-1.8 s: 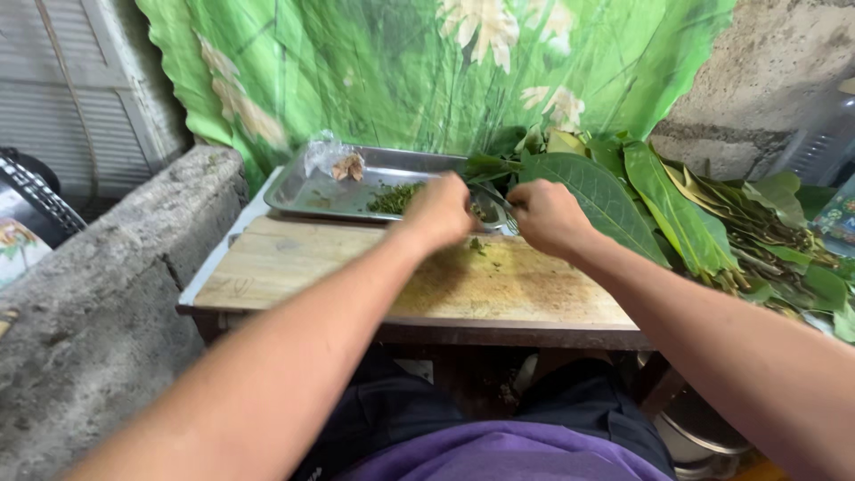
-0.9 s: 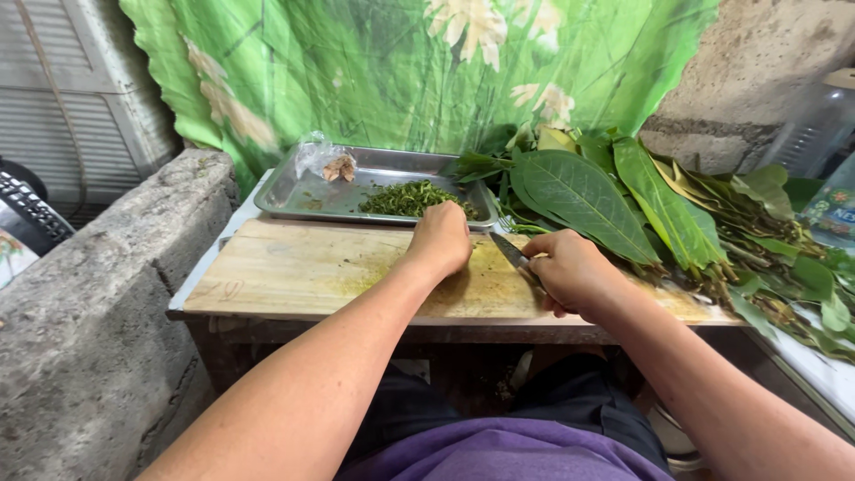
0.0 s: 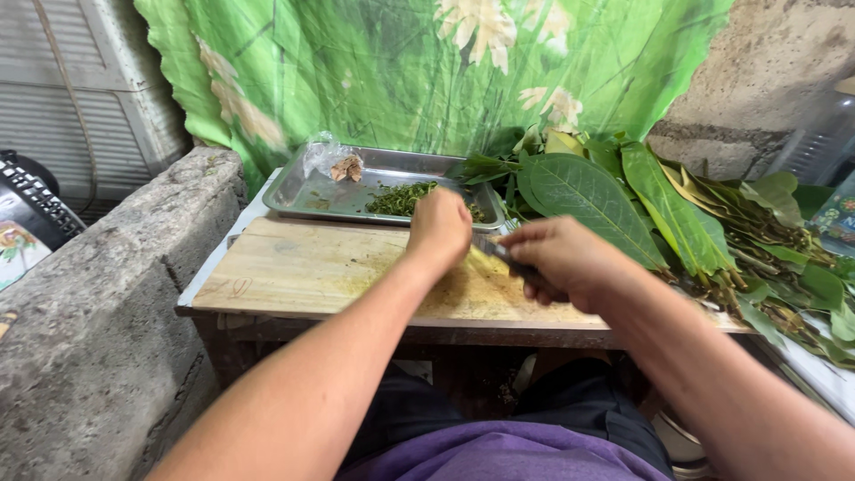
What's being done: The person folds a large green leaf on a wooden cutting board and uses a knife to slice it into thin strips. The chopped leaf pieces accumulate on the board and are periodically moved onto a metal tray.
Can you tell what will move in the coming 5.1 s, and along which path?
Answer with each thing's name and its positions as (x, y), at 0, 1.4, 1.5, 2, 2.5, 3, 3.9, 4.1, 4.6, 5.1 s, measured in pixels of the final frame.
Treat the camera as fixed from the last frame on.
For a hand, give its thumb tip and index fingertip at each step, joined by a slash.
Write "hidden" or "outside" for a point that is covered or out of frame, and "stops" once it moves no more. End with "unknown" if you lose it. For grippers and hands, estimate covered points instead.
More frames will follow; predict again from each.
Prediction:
knife with dark wooden handle: (510, 259) (560, 268) (563, 261) (572, 266) stops
large green leaf: (585, 199) (585, 199) (580, 192) (575, 194) (583, 190) (589, 184) (516, 277) (502, 274) (496, 276) (495, 277)
left hand: (455, 216)/(467, 228) (519, 268)/(512, 258) (522, 263)/(515, 254) (522, 248)/(527, 246) (602, 223)/(601, 224) (585, 188)/(579, 197) (475, 283)/(482, 287) (463, 277)/(471, 283) (466, 289)/(468, 298) (469, 275)/(456, 276)
right hand: (513, 251)/(494, 248) (586, 243)/(587, 236) (600, 237)/(608, 223) (606, 237)/(629, 230) (621, 230)/(634, 208) (591, 235)/(601, 220) (556, 294)/(549, 259) (585, 291)/(570, 261) (572, 298)/(557, 264) (541, 287)/(544, 286)

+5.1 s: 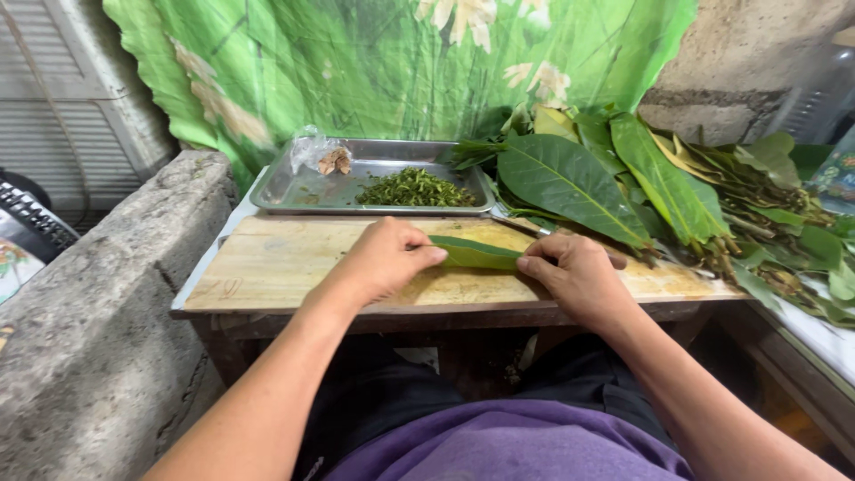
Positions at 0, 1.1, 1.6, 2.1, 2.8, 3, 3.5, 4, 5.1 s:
left hand: (448, 255)/(436, 257) (425, 257)/(435, 253) (458, 275)/(453, 267) (456, 256)/(449, 262) (434, 262)/(435, 251) (429, 260)/(435, 251) (429, 248)/(446, 254) (444, 263)/(441, 259) (437, 257)/(435, 251)
right hand: (523, 262)/(527, 261) (513, 264)/(531, 268) (499, 276)/(501, 268) (490, 268)/(495, 262) (506, 260)/(519, 264) (520, 260)/(524, 264) (520, 268)/(517, 264) (515, 273)/(512, 264) (506, 260)/(514, 262)

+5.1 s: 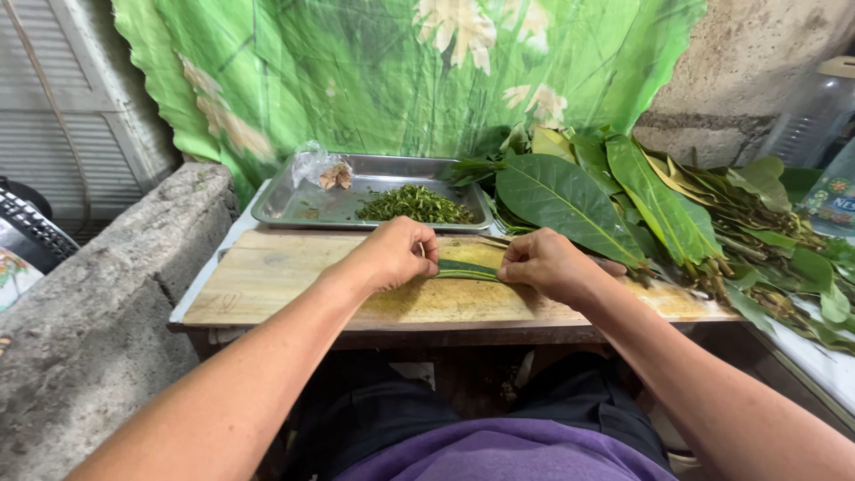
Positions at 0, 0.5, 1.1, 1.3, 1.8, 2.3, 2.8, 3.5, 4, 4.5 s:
large green leaf: (462, 270) (465, 266) (465, 269) (464, 267) (466, 261) (452, 268) (446, 271) (448, 268) (391, 270) (395, 268)
left hand: (437, 271)/(434, 264) (444, 280)/(443, 269) (440, 262)/(439, 265) (443, 263)/(444, 259) (449, 263)/(450, 263) (431, 264)/(428, 264) (422, 265)/(444, 260) (432, 265)/(439, 262) (478, 268)/(479, 263) (488, 263)/(485, 260)
right hand: (504, 275)/(513, 277) (512, 284)/(506, 276) (504, 277)/(508, 275) (504, 268)/(511, 264) (504, 275)/(498, 269) (488, 275)/(491, 270) (469, 269)/(472, 270) (481, 269)/(479, 264) (488, 270)/(489, 261) (512, 267)/(508, 260)

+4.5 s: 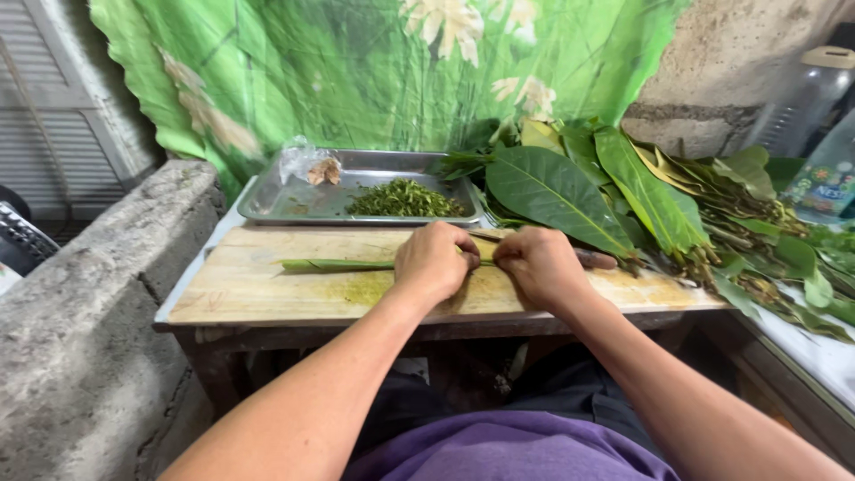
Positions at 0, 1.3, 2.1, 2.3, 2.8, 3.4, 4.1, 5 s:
knife with dark wooden handle: (577, 255) (528, 249) (505, 259) (497, 259) (500, 268) (492, 264) stops
right hand: (504, 263)/(500, 255) (547, 257)/(534, 242) (548, 289)/(528, 277) (533, 277)/(518, 268) (545, 288)/(528, 275) (538, 277)/(518, 265) (533, 283)/(515, 270) (521, 277)/(507, 264)

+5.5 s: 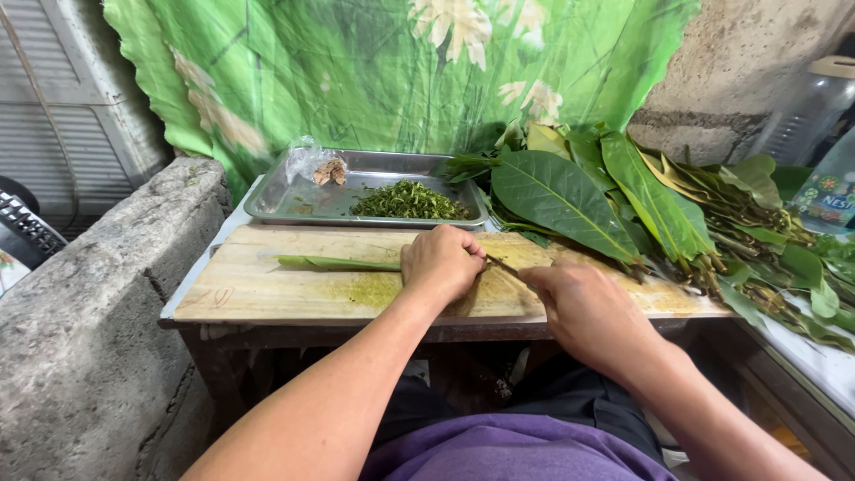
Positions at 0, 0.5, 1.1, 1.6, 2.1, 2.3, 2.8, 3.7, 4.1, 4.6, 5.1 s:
knife with dark wooden handle: (512, 273) (506, 273) (491, 269) (477, 270) (489, 272) (486, 271) (486, 266) (488, 270) (476, 266) (484, 271) (478, 265)
large green leaf: (382, 266) (376, 269) (364, 272) stops
left hand: (485, 264)/(485, 263) (477, 267)/(478, 264) (468, 266)/(467, 260) (468, 266)/(464, 264) (466, 266)/(464, 265) (463, 266)/(463, 265) (462, 265)/(462, 265) (461, 263)/(461, 266) (463, 264)/(463, 266) (457, 261)/(461, 262) (456, 263)/(458, 269)
right hand: (540, 286)/(522, 274) (537, 292)/(515, 277) (520, 282)/(499, 269) (501, 288)/(487, 275) (519, 288)/(498, 276) (516, 292)/(492, 277) (516, 281)/(496, 269) (519, 289)/(496, 276) (490, 285)/(483, 273) (514, 289)/(491, 275) (493, 284)/(487, 271)

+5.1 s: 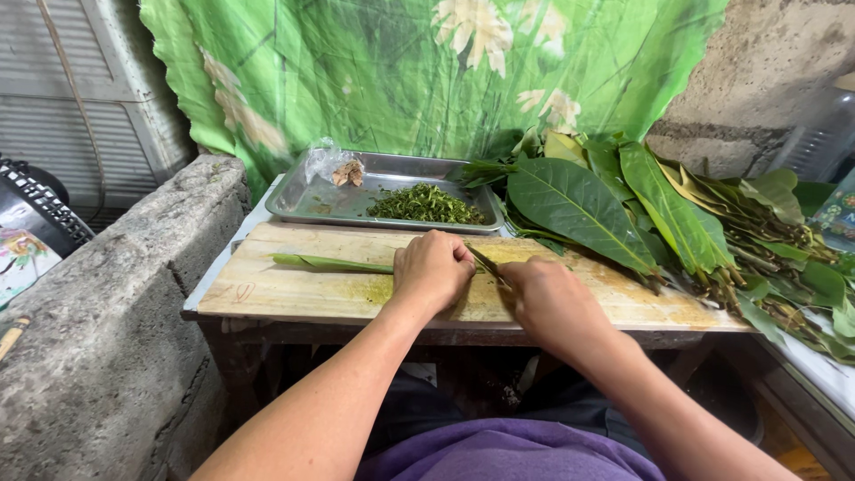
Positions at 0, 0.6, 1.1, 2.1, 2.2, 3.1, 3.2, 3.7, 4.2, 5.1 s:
right hand: (506, 288)/(500, 274) (511, 297)/(501, 288) (511, 287)/(502, 271) (530, 285)/(504, 271) (527, 296)/(502, 277) (524, 288)/(502, 272) (523, 296)/(498, 275) (497, 281)/(492, 271) (517, 293)/(499, 277) (502, 297)/(495, 279)

